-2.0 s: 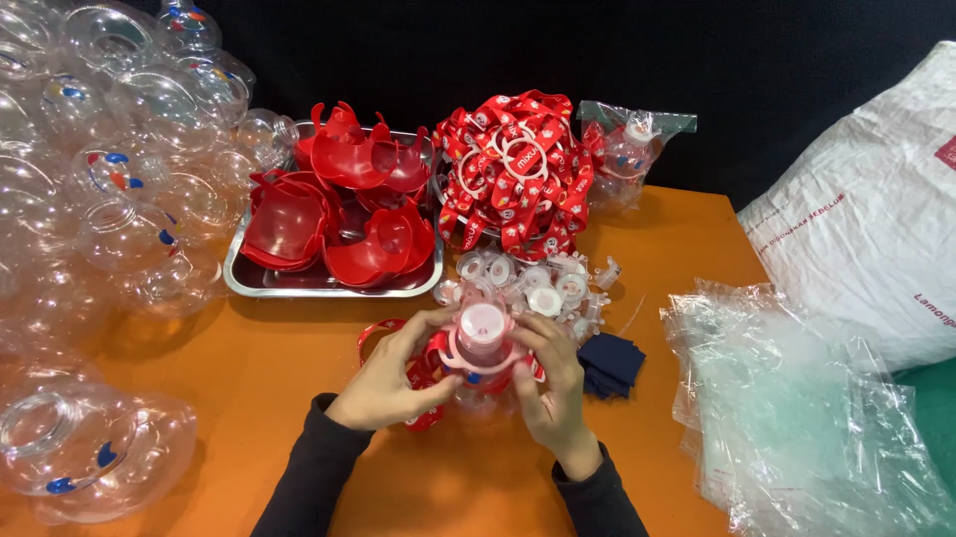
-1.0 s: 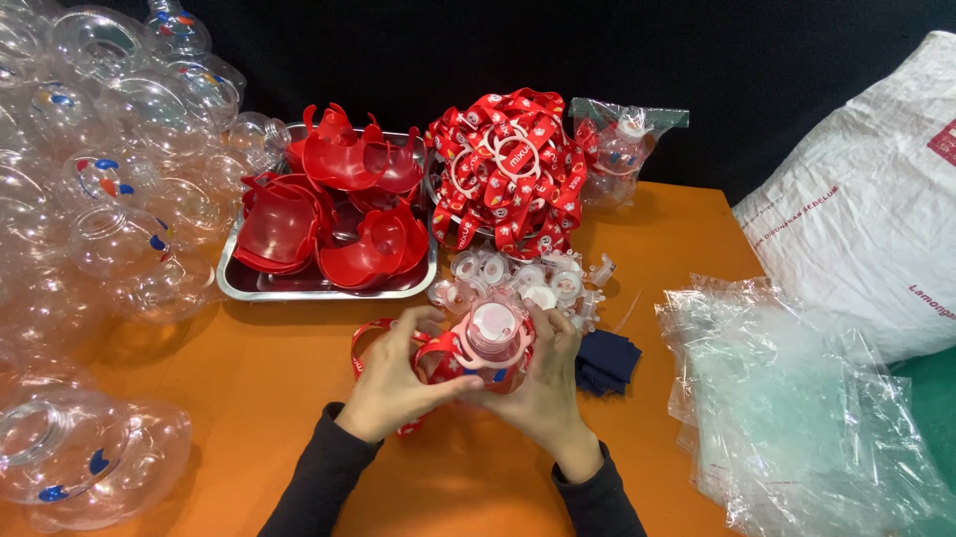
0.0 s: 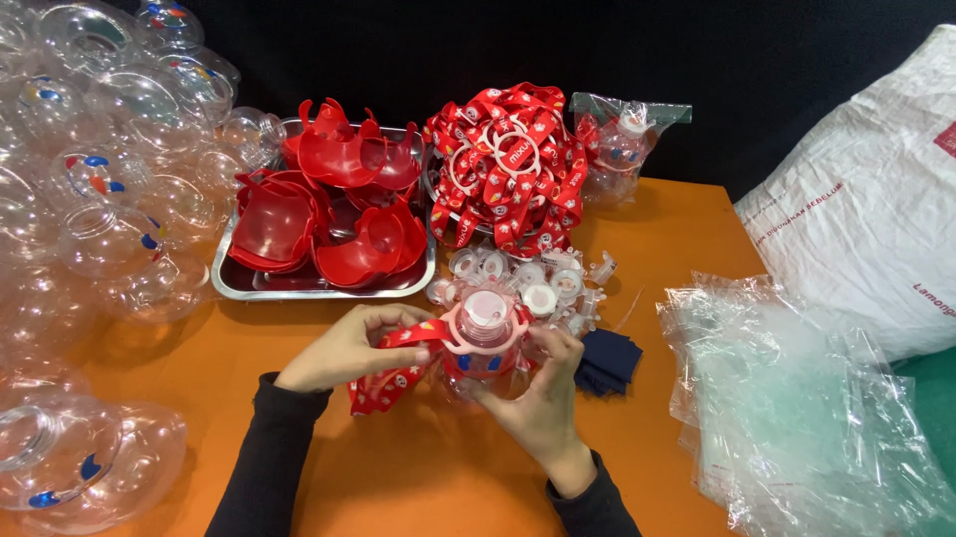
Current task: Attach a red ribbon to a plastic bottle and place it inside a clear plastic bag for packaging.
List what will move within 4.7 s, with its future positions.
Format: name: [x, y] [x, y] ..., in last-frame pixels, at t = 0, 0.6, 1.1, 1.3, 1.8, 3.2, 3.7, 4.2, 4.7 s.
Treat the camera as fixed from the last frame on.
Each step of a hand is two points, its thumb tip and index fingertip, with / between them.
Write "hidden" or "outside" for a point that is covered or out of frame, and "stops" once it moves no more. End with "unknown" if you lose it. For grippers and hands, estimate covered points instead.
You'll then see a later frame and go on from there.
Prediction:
red printed ribbon with pink ring: [400, 365] [408, 363] [393, 345] [386, 341] [368, 333] stops
left hand: [427, 356]/[428, 349] [462, 327]/[465, 322] [470, 380]/[470, 313] [470, 378]/[472, 309] [485, 398]/[468, 327] [473, 390]/[456, 373] [470, 404]/[451, 359] [448, 377]/[446, 352] [437, 367]/[442, 337]
right hand: [465, 384]/[531, 330] [464, 394]/[539, 315] [464, 394]/[526, 308] [525, 361]/[544, 317] [517, 361]/[517, 346] [501, 390]/[505, 395] [487, 388]/[499, 369] stops

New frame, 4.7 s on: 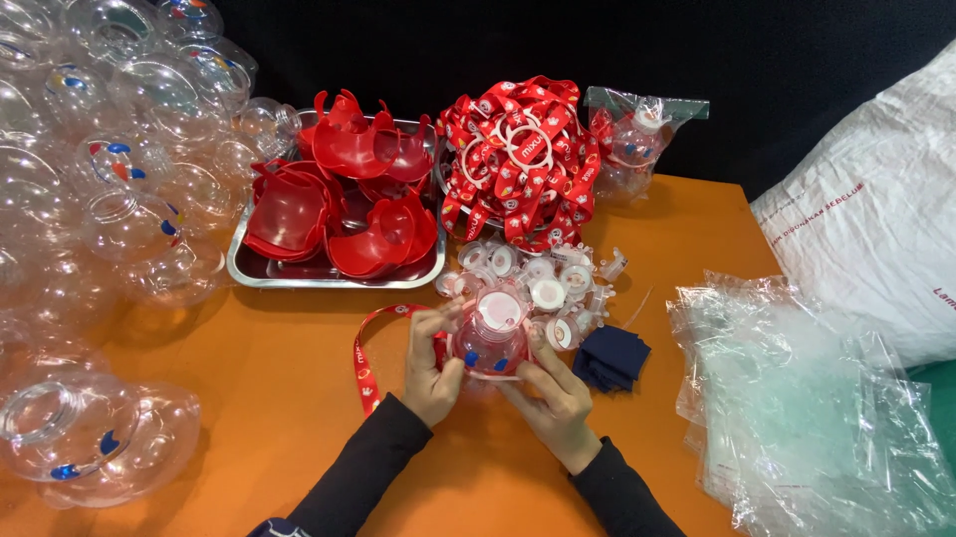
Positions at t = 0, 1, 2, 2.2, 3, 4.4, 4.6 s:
left hand: [450, 359]/[456, 329] [457, 366]/[478, 310] [458, 372]/[472, 310] [460, 374]/[473, 310] [460, 378]/[476, 311] [472, 369]/[483, 309] [475, 356]/[484, 303]
right hand: [498, 376]/[516, 367] [518, 369]/[562, 337] [527, 322]/[530, 332] [528, 321]/[527, 327] [530, 327]/[499, 307] [548, 339]/[536, 336] [526, 372]/[538, 330]

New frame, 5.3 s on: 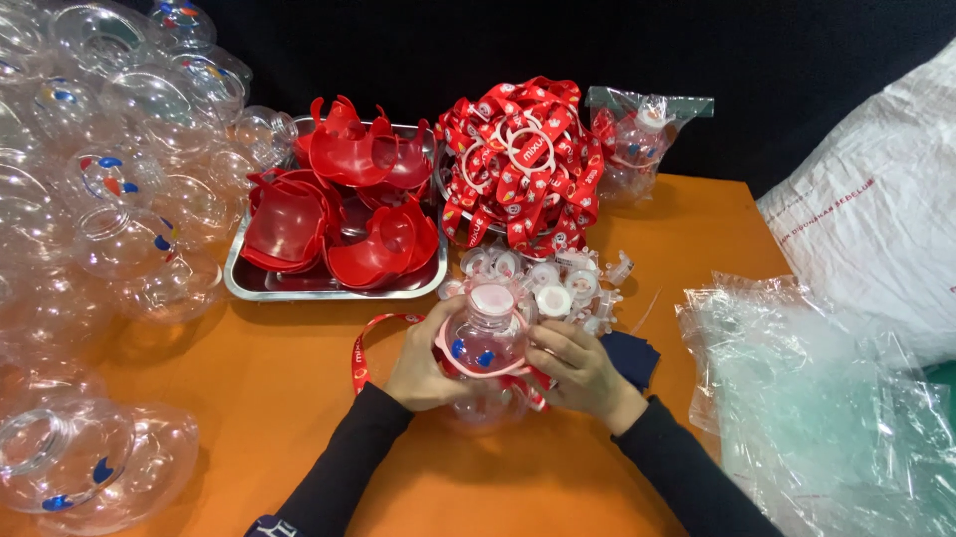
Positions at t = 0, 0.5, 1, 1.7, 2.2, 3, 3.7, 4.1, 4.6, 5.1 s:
clear snowman bottle with red cape: [485, 358] [477, 363] [482, 360] [481, 361] [483, 362] [484, 366] [477, 389] [493, 383] [490, 385] [474, 373]
red printed ribbon with pink ring: [381, 325] [381, 334] [390, 346] [392, 355] [390, 354] [388, 358] [406, 415] [395, 368] [383, 353] [380, 355]
left hand: [498, 387]/[473, 302] [485, 371]/[471, 299] [479, 357]/[460, 294] [487, 352]/[466, 293] [467, 334]/[468, 293] [448, 342]/[469, 289] [436, 376]/[463, 331] [454, 380]/[482, 331] [464, 348]/[459, 330] [445, 318]/[445, 338]
right hand: [519, 372]/[525, 354] [507, 365]/[518, 349] [511, 353]/[504, 341] [477, 447]/[501, 337] [480, 442]/[516, 350] [485, 440]/[520, 344] [468, 467]/[506, 393] [540, 394]/[532, 383] [535, 344]/[514, 344] [519, 342]/[520, 371]

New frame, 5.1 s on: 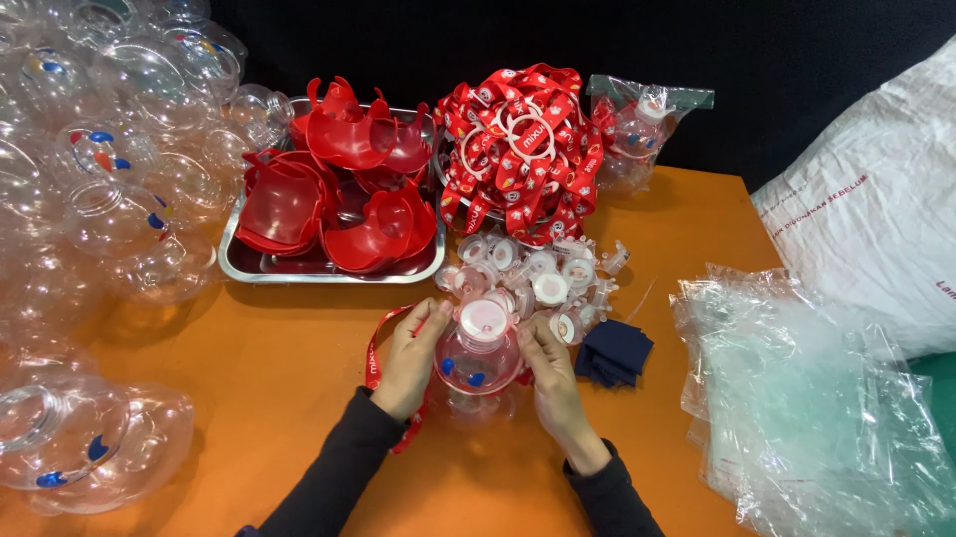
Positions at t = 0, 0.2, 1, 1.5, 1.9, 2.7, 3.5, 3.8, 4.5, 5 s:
clear snowman bottle with red cape: [476, 362] [477, 360] [483, 361] [487, 366] [489, 363] [507, 348] [466, 339] [476, 351] [470, 340] [450, 366]
red printed ribbon with pink ring: [381, 343] [380, 341] [384, 340] [381, 335] [390, 333] [387, 331] [398, 343] [393, 343] [409, 354] [402, 363]
left hand: [447, 306]/[446, 327] [442, 304]/[444, 333] [450, 309]/[449, 331] [454, 323]/[450, 344] [440, 349]/[430, 295] [485, 392]/[471, 318] [429, 384]/[431, 292] [436, 387]/[442, 307] [432, 369]/[442, 295] [449, 355]/[462, 324]
right hand: [523, 332]/[523, 360] [523, 324]/[513, 347] [523, 320]/[522, 348] [520, 329]/[517, 349] [572, 358]/[581, 302] [502, 363]/[531, 288] [515, 380]/[515, 318] [514, 377]/[518, 342] [520, 339]/[511, 330] [495, 376]/[494, 365]

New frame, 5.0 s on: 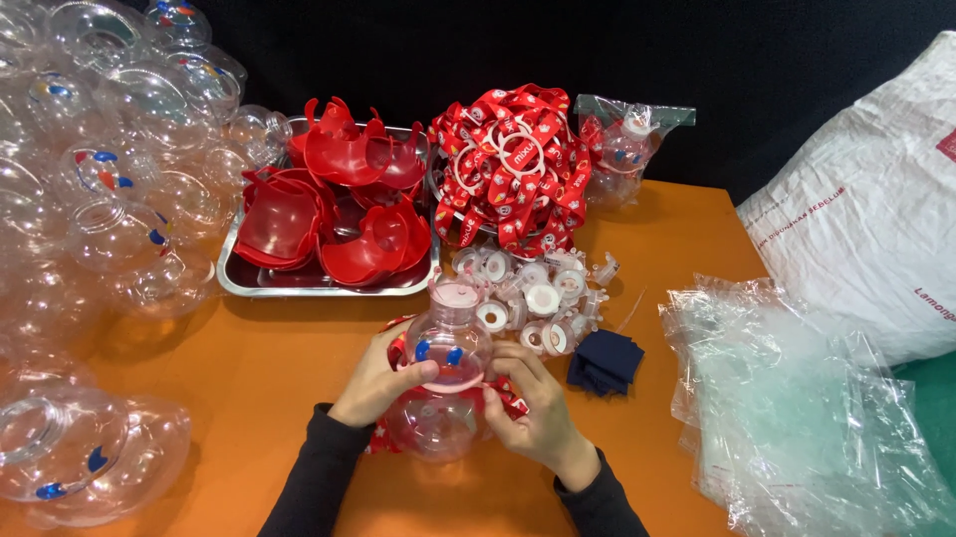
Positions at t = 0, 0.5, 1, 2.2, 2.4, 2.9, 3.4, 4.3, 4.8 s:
clear snowman bottle with red cape: [444, 376] [448, 377] [443, 372] [449, 364] [453, 365] [480, 357] [496, 356] [506, 344] [563, 338]
red printed ribbon with pink ring: [396, 373] [395, 375] [393, 370] [378, 354] [375, 347] [382, 337] [383, 338] [408, 337] [447, 334]
left hand: [442, 364]/[456, 334] [441, 373]/[453, 343] [442, 366]/[446, 329] [460, 384]/[436, 305] [459, 382]/[444, 306] [457, 361]/[454, 339] [462, 385]/[450, 313] [469, 366]/[464, 328] [399, 341]/[417, 317]
right hand: [488, 385]/[486, 374] [489, 392]/[496, 386] [489, 383]/[481, 373] [468, 379]/[468, 335] [455, 410]/[477, 334] [493, 371]/[500, 330] [505, 371]/[521, 318] [494, 362]/[537, 298] [605, 320]/[591, 288]

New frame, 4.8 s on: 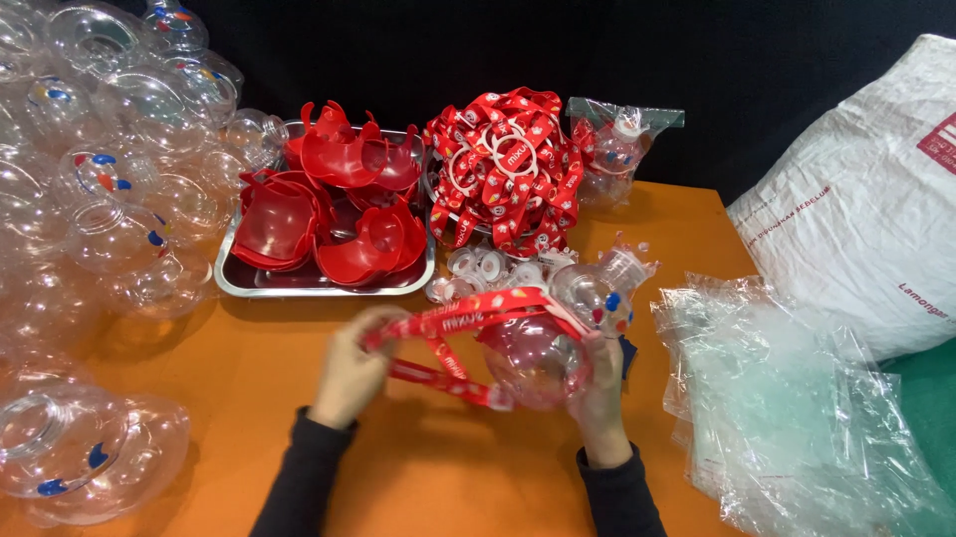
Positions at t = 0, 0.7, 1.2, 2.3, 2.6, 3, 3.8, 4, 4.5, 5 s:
clear snowman bottle with red cape: [556, 339] [572, 347] [470, 379] [457, 375] [455, 379] [455, 379] [455, 379] [455, 379] [464, 354] [488, 350]
red printed ribbon with pink ring: [441, 336] [427, 323] [423, 318] [410, 331] stops
clear plastic bag: hidden hidden hidden [749, 380] [621, 250] [524, 268] [419, 195] [417, 228] [367, 258] [303, 308]
left hand: [394, 344]/[412, 320] [378, 298]/[394, 276] [421, 315]/[420, 277] [438, 383]/[451, 318] [388, 350]/[442, 296] [496, 286]/[493, 276] [369, 214]/[380, 213] [371, 234]/[373, 234] [293, 271]/[297, 273] [223, 317]/[228, 326]
right hand: [597, 320]/[583, 289] [627, 327]/[575, 315] [460, 414]/[493, 332] [626, 329]/[662, 318] [546, 353]/[552, 322] [513, 369]/[496, 343] [550, 349]/[567, 316] [478, 422]/[512, 316] [451, 401]/[500, 309] [472, 397]/[521, 311]

